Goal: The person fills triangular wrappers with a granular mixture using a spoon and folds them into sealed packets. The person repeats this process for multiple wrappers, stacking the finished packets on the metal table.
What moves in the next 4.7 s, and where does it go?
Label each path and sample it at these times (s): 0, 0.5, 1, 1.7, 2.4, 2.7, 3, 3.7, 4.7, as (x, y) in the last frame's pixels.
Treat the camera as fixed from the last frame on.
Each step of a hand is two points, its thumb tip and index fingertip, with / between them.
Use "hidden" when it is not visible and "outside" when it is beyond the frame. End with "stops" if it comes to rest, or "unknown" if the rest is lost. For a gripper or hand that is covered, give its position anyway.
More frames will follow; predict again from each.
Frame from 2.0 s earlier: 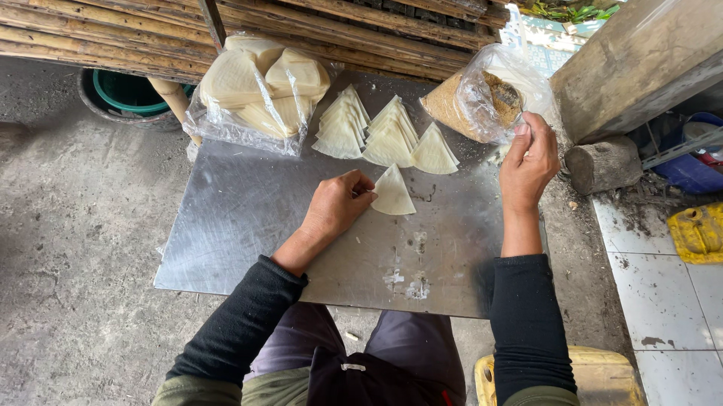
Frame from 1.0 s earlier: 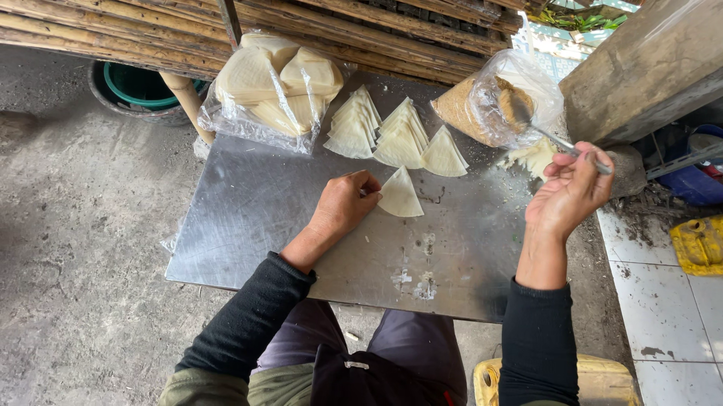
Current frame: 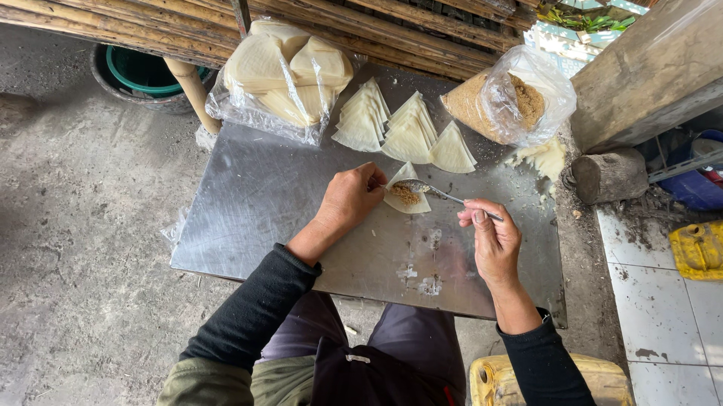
metal spoon: (447, 196) (512, 170) (542, 127) (535, 130) stops
left hand: (380, 190)/(379, 181) (385, 189)/(385, 181) (389, 188)/(389, 176) (395, 192)/(393, 181) (397, 195)/(395, 187) (401, 199)/(396, 193) (399, 200)/(396, 192) (397, 204)/(403, 192) (398, 207)/(402, 195)
right hand: (478, 214)/(471, 204) (553, 185)/(550, 182) (570, 127)/(599, 118) (429, 213)/(423, 204) (417, 203)/(418, 193) (413, 208)/(420, 188) (417, 206)/(423, 193) (415, 217)/(413, 199) (416, 218)/(413, 203)

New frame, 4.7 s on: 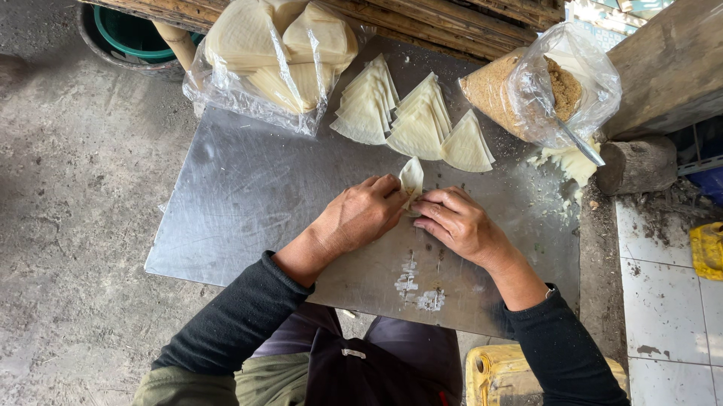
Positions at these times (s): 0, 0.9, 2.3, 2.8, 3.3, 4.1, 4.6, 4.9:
left hand: (398, 213)/(402, 198) (401, 224)/(407, 198) (404, 208)/(405, 195) (402, 194)/(396, 188) (405, 192)/(399, 185) (408, 185)/(406, 179) (398, 178)/(399, 167) (402, 188)/(401, 173)
right hand: (417, 225)/(415, 208) (416, 210)/(414, 199) (416, 204)/(417, 200) (412, 201)/(418, 195) (414, 199)/(415, 193) (415, 189)/(418, 185) (422, 184)/(421, 176) (419, 187)/(417, 177)

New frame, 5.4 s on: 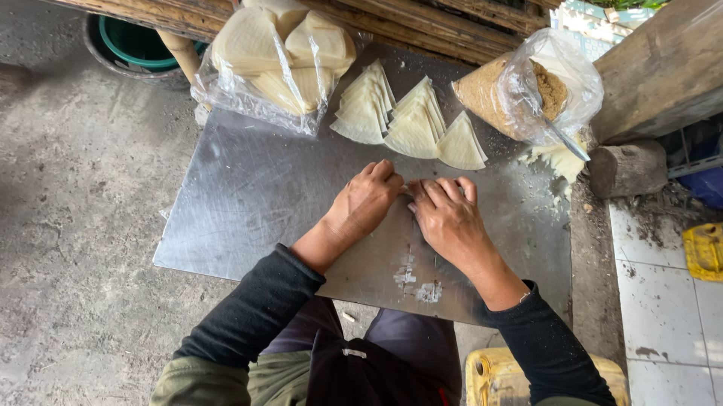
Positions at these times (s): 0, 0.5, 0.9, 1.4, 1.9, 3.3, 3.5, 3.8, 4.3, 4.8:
metal spoon: (554, 129) (554, 129) (554, 129) (554, 129) (554, 129) (554, 129) (554, 129) (554, 129) (552, 125) (557, 115)
triangular pastry wrapper: (407, 189) (407, 174) (414, 177) (356, 359) hidden hidden hidden hidden hidden hidden
triangular pastry wrapper: (460, 145) (460, 145) (460, 145) (460, 145) (460, 145) (470, 152) (402, 176) (395, 195) (403, 199) (402, 200)
left hand: (391, 192)/(394, 188) (385, 180)/(400, 162) (399, 170)/(399, 158) (373, 140)/(373, 132) (375, 141)/(374, 134) (392, 161)/(390, 156) (391, 167)/(386, 165) (395, 176)/(383, 168) (389, 196)/(381, 178) (387, 198)/(379, 181)
right hand: (413, 207)/(412, 186) (407, 191)/(410, 162) (418, 184)/(420, 172) (373, 364)/(366, 349) (362, 366)/(352, 340) (482, 146)/(483, 147) (400, 198)/(404, 197) (397, 198)/(408, 190) (543, 128)/(562, 121) (556, 124)/(559, 112)

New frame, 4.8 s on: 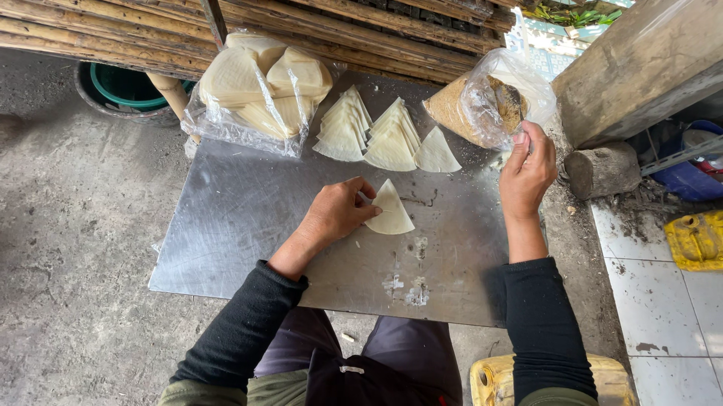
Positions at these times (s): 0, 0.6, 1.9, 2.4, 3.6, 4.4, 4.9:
metal spoon: (522, 126) (539, 130) (419, 222) (451, 202) (511, 137) stops
left hand: (377, 212)/(368, 196) (374, 213)/(370, 197) (369, 208)/(368, 194) (367, 201)/(369, 192) (384, 219)/(387, 212) (378, 215)/(379, 206) (377, 217)/(380, 208)
right hand: (525, 135)/(526, 124) (567, 137)/(559, 133) (449, 253)/(441, 244) (484, 239)/(476, 232) (421, 234)/(416, 215) (416, 229)/(409, 220) (409, 223)/(399, 221)

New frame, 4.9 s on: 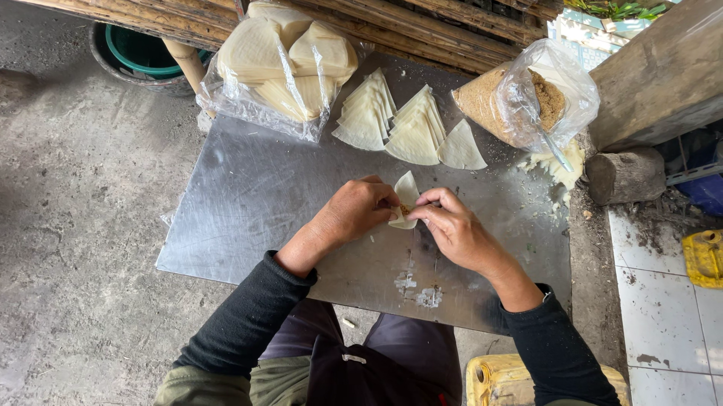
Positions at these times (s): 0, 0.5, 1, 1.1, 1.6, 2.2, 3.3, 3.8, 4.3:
triangular pastry wrapper: (404, 204) (403, 203) (404, 199) (403, 198) (403, 198) (403, 195) (407, 188) stops
left hand: (391, 212)/(394, 203) (394, 214)/(392, 204) (397, 216)/(398, 206) (395, 227)/(398, 207) (395, 227)/(401, 208) (395, 226)/(398, 211) (401, 210)/(395, 201) (396, 199)/(394, 185) (397, 190)/(394, 188)
right hand: (424, 221)/(414, 218) (410, 221)/(413, 205) (410, 231)/(408, 218) (413, 224)/(410, 216) (407, 230)/(412, 214) (410, 220)/(410, 212) (408, 207)/(409, 202) (407, 201)/(410, 196) (408, 197)/(412, 193)

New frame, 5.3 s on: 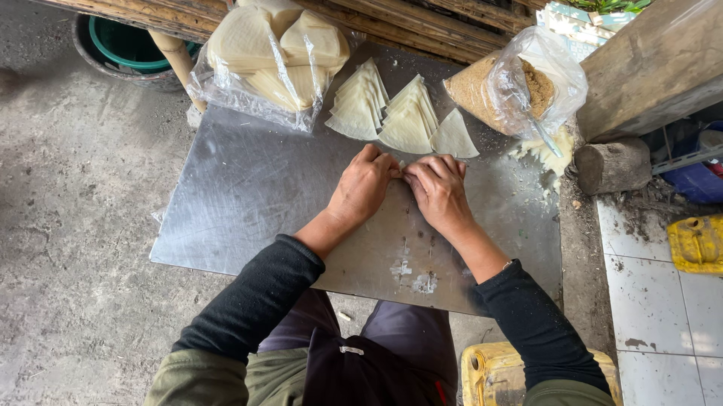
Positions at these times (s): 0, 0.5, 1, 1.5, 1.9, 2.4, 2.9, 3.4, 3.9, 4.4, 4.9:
triangular pastry wrapper: (400, 170) (399, 185) (396, 173) (405, 173) (407, 348) hidden hidden hidden hidden hidden hidden
triangular pastry wrapper: (454, 138) (454, 138) (454, 138) (454, 138) (454, 138) (454, 138) (454, 138) (450, 130) (415, 172) (404, 191) (402, 189)
left hand: (395, 170)/(394, 165) (382, 187)/(391, 180) (373, 178)/(390, 158) (394, 178)/(394, 166) (382, 152)/(378, 142) (373, 146)/(370, 141) (377, 150)/(374, 146) (385, 157)/(379, 155) (393, 166)/(390, 168) (386, 197)/(385, 175) (388, 188)/(385, 173)
right hand: (410, 178)/(407, 171) (402, 195)/(405, 186) (398, 187)/(397, 158) (405, 181)/(407, 172) (420, 351)/(411, 337) (358, 285)/(363, 271) (419, 233)/(415, 219) (453, 153)/(452, 151) (420, 190)/(420, 188) (519, 136)/(538, 124) (543, 125)/(553, 116)

